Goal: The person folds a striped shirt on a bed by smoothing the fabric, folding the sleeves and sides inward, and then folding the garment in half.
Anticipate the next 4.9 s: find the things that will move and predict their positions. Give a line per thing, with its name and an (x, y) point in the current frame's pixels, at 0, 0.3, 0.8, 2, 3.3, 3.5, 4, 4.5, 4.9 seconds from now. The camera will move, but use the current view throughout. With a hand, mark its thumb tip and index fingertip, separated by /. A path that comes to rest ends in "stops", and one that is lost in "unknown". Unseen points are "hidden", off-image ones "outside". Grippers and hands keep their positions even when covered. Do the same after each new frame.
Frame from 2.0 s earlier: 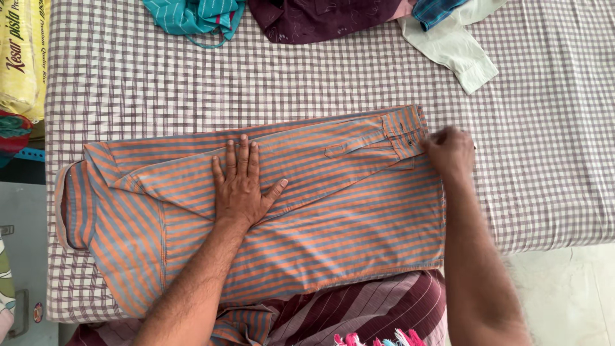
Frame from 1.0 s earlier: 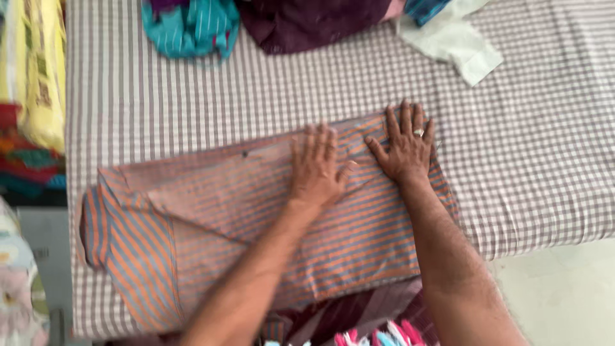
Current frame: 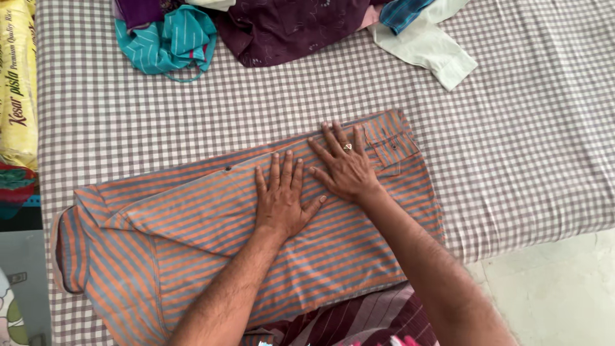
orange and blue striped shirt: (252, 235) (252, 235) (252, 235) (252, 235) (252, 235) (252, 235) (252, 235) (283, 239) (287, 234)
left hand: (324, 198)/(299, 158) (324, 195)/(298, 157) (318, 198)/(295, 159) (164, 210)/(141, 185) (171, 189)/(141, 167) (167, 185)/(129, 167) (152, 280)/(114, 262) outside (196, 343)/(194, 341)
right hand: (313, 167)/(314, 134) (335, 139)/(343, 112) (293, 170)/(297, 139) (190, 235)/(183, 196) (202, 248)/(195, 205) (200, 248)/(195, 205) (308, 241)/(307, 206) (442, 250)/(468, 237) (441, 248)/(455, 243)

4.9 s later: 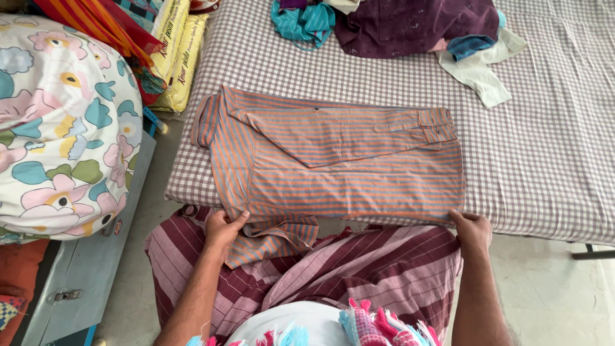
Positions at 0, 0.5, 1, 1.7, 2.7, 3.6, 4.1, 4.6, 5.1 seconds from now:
orange and blue striped shirt: (332, 163) (328, 157) (325, 155) (324, 145) (320, 110) (328, 110) (320, 108) (322, 111) (316, 108)
left hand: (246, 211)/(242, 214) (248, 221)/(241, 221) (247, 221)/(234, 223) (244, 192)/(234, 193) (242, 75)/(243, 85) (229, 71)/(217, 68) (221, 133)/(210, 140) (221, 143)/(207, 146) (309, 143)/(297, 120)
right hand: (451, 212)/(463, 216) (456, 205)/(458, 205) (455, 204)/(457, 207) (468, 186)/(472, 178) (438, 122)/(449, 117) (444, 154)/(453, 147) (451, 149)/(457, 153) (452, 157)/(459, 161) (317, 139)/(318, 121)

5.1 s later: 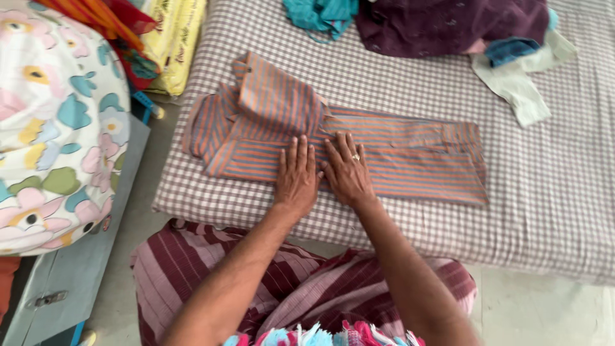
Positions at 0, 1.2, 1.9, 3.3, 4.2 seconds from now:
left hand: (319, 169)/(307, 142) (322, 167)/(317, 141) (324, 169)/(315, 139) (322, 167)/(314, 137) (241, 175)/(227, 141)
right hand: (328, 164)/(332, 143) (320, 170)/(323, 143) (439, 161)/(454, 142) (408, 159)/(422, 142) (328, 170)/(345, 141)

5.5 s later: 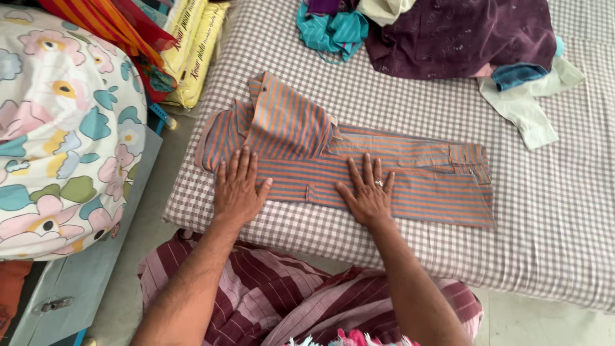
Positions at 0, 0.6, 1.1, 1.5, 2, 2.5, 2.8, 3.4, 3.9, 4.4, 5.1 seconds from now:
orange and blue striped shirt: (346, 169) (346, 169) (299, 159) (290, 153) (324, 161) (334, 161) (336, 164) (341, 158) (336, 158) (342, 160) (334, 150)
left hand: (270, 180)/(253, 153) (257, 186)/(234, 159) (249, 182)/(226, 158) (249, 185)/(226, 159) (259, 182)/(236, 154) (260, 178)/(238, 151) (262, 178)/(241, 151) (260, 175)/(239, 148) (258, 176)/(237, 150) (314, 137)/(306, 126) (312, 113)/(301, 120)
right hand: (338, 186)/(353, 160) (409, 164)/(417, 150) (261, 76)/(261, 64) (324, 87)/(333, 93) (370, 176)/(387, 163) (455, 170)/(460, 151) (476, 214)/(468, 209) (508, 196)/(511, 189) (481, 204)/(479, 212) (477, 203)/(478, 204) (481, 184)/(484, 185)

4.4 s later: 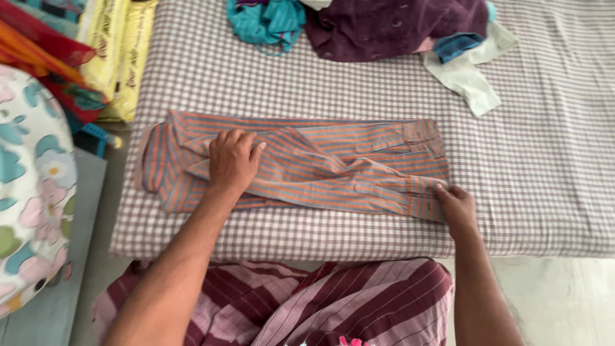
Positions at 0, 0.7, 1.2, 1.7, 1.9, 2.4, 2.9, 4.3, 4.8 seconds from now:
orange and blue striped shirt: (296, 165) (288, 155) (283, 155) (286, 166) stops
left hand: (262, 146)/(252, 136) (259, 120)/(249, 129) (266, 110)/(257, 111) (241, 164)/(228, 140) (263, 176)/(253, 149) (275, 184)/(264, 156) (218, 175)/(205, 150) (182, 187)/(178, 186) (183, 187)/(177, 185)
right hand: (438, 186)/(439, 186) (440, 167)/(443, 166) (437, 167)/(442, 167) (387, 172)/(402, 151) (372, 173)/(387, 150) (333, 173)/(346, 145) (319, 176)/(336, 148) (265, 161)/(273, 133) (205, 188)/(210, 151)

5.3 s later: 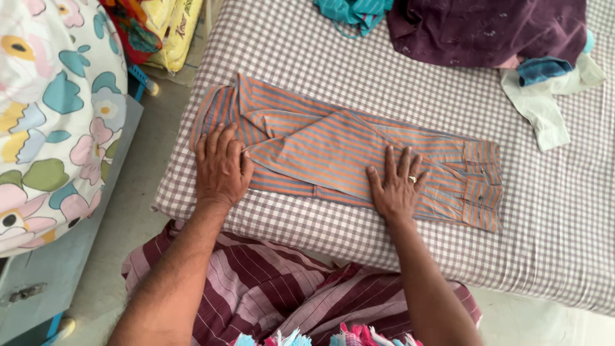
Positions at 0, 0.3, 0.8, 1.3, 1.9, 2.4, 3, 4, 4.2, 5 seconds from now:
orange and blue striped shirt: (346, 156) (346, 156) (346, 156) (346, 156) (346, 156) (346, 156) (350, 162) (337, 150) (322, 145) (307, 152)
left hand: (244, 154)/(239, 148) (254, 153)/(245, 134) (335, 176)/(333, 146) (296, 149)/(287, 118) (328, 160)/(323, 130) (327, 159)/(322, 129) (344, 153)/(333, 130) (424, 115)/(427, 112) (357, 97)/(365, 93) (269, 149)/(260, 117)
right hand: (369, 168)/(391, 146) (367, 169)/(392, 147) (366, 171)/(390, 149) (363, 169)/(388, 147) (369, 170)/(388, 147) (470, 179)/(500, 174) (481, 192)/(490, 187) (346, 183)/(352, 164) (343, 162)/(343, 146) (335, 180)/(336, 164)

